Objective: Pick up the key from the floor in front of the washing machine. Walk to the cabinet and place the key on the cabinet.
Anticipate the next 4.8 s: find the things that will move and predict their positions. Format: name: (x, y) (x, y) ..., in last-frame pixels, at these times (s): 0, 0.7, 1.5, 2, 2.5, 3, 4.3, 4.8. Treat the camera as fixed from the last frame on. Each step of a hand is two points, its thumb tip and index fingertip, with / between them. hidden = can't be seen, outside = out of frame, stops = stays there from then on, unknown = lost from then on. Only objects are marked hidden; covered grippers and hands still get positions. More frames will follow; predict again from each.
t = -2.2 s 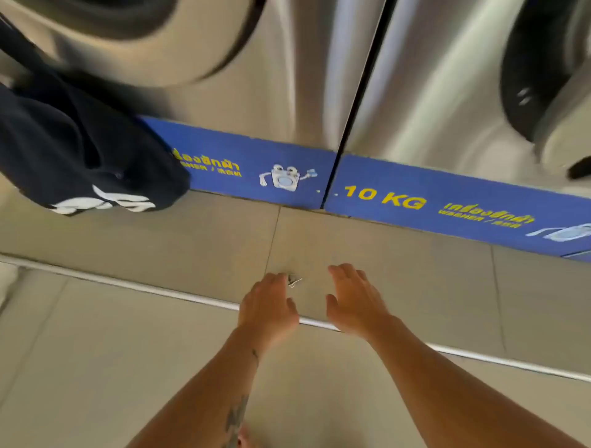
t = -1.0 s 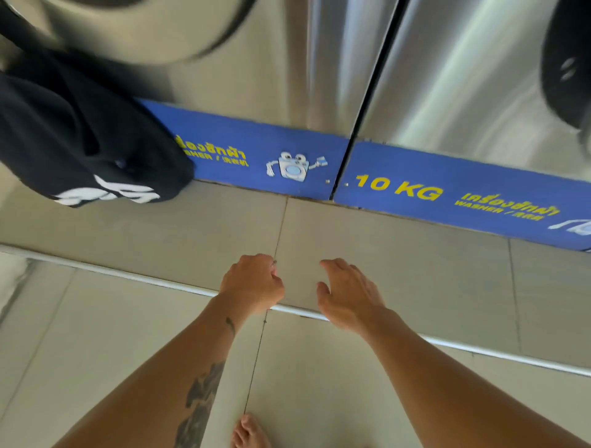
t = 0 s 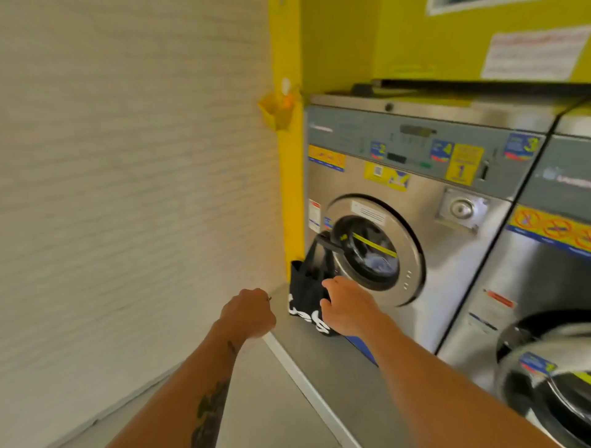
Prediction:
small metal key: (269, 298) outside hidden hidden hidden hidden hidden hidden
left hand: (263, 310)/(263, 313) outside unknown
right hand: (325, 295)/(326, 285) outside unknown

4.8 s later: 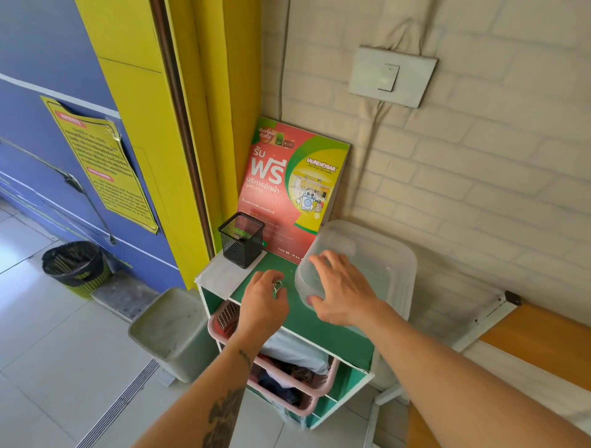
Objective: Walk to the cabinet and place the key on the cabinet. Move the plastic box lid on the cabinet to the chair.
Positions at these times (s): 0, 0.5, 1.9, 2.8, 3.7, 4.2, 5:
small metal key: (277, 286) (265, 285) stops
clear plastic box lid: (358, 270) (358, 270) (360, 268) (360, 269) (511, 377) outside outside
left hand: (282, 288)/(282, 275) (298, 293)/(300, 271) (301, 248)/(307, 240) (326, 253)/(323, 240) (495, 392)/(474, 339) outside/(491, 431) outside/(436, 446)
right hand: (308, 297)/(312, 261) (308, 299)/(324, 261) (311, 281)/(328, 260) (386, 276)/(411, 261) (571, 419)/(589, 379) outside outside

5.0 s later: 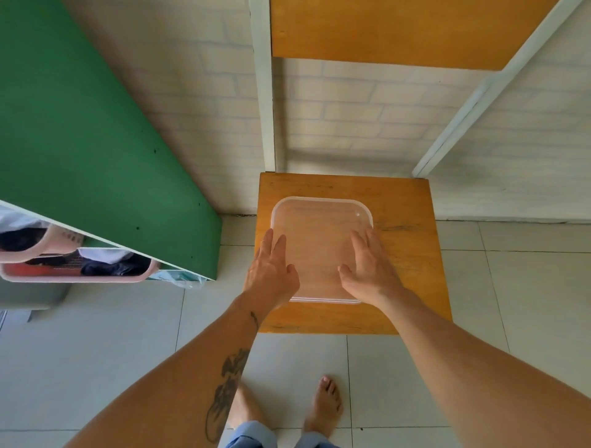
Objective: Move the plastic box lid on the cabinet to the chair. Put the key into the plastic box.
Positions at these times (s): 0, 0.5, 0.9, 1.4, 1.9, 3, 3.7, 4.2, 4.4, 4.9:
left hand: (290, 263)/(282, 234) (189, 232)/(212, 193) unknown
right hand: (338, 263)/(354, 228) (298, 217)/(308, 149) unknown

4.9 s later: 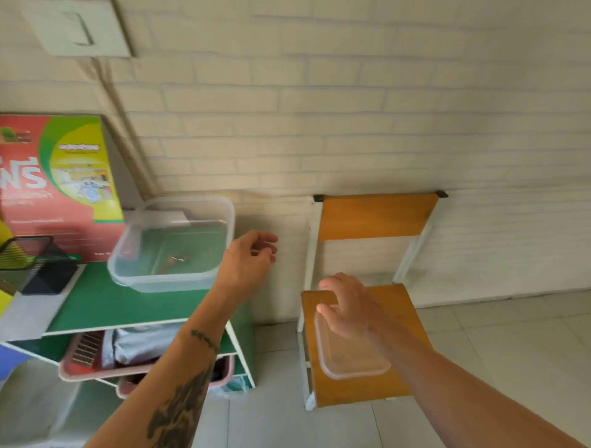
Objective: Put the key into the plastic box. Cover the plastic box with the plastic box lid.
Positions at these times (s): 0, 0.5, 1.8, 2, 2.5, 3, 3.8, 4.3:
clear plastic box lid: (351, 342) (351, 342) (350, 312) (354, 282) (236, 209) (170, 223) (173, 234) (173, 235)
left hand: (267, 256)/(282, 246) (333, 325)/(337, 314) (329, 307)/(322, 291) (319, 278)/(310, 259) (192, 209)/(182, 192) (130, 220)/(127, 205) (133, 233)/(132, 214) (132, 237)/(130, 218)
right hand: (323, 304)/(325, 283) (371, 336)/(373, 318) (367, 319)/(373, 302) (366, 286)/(371, 268) (256, 210)/(266, 192) (183, 225)/(203, 209) (183, 234)/(204, 216) (180, 238)/(203, 217)

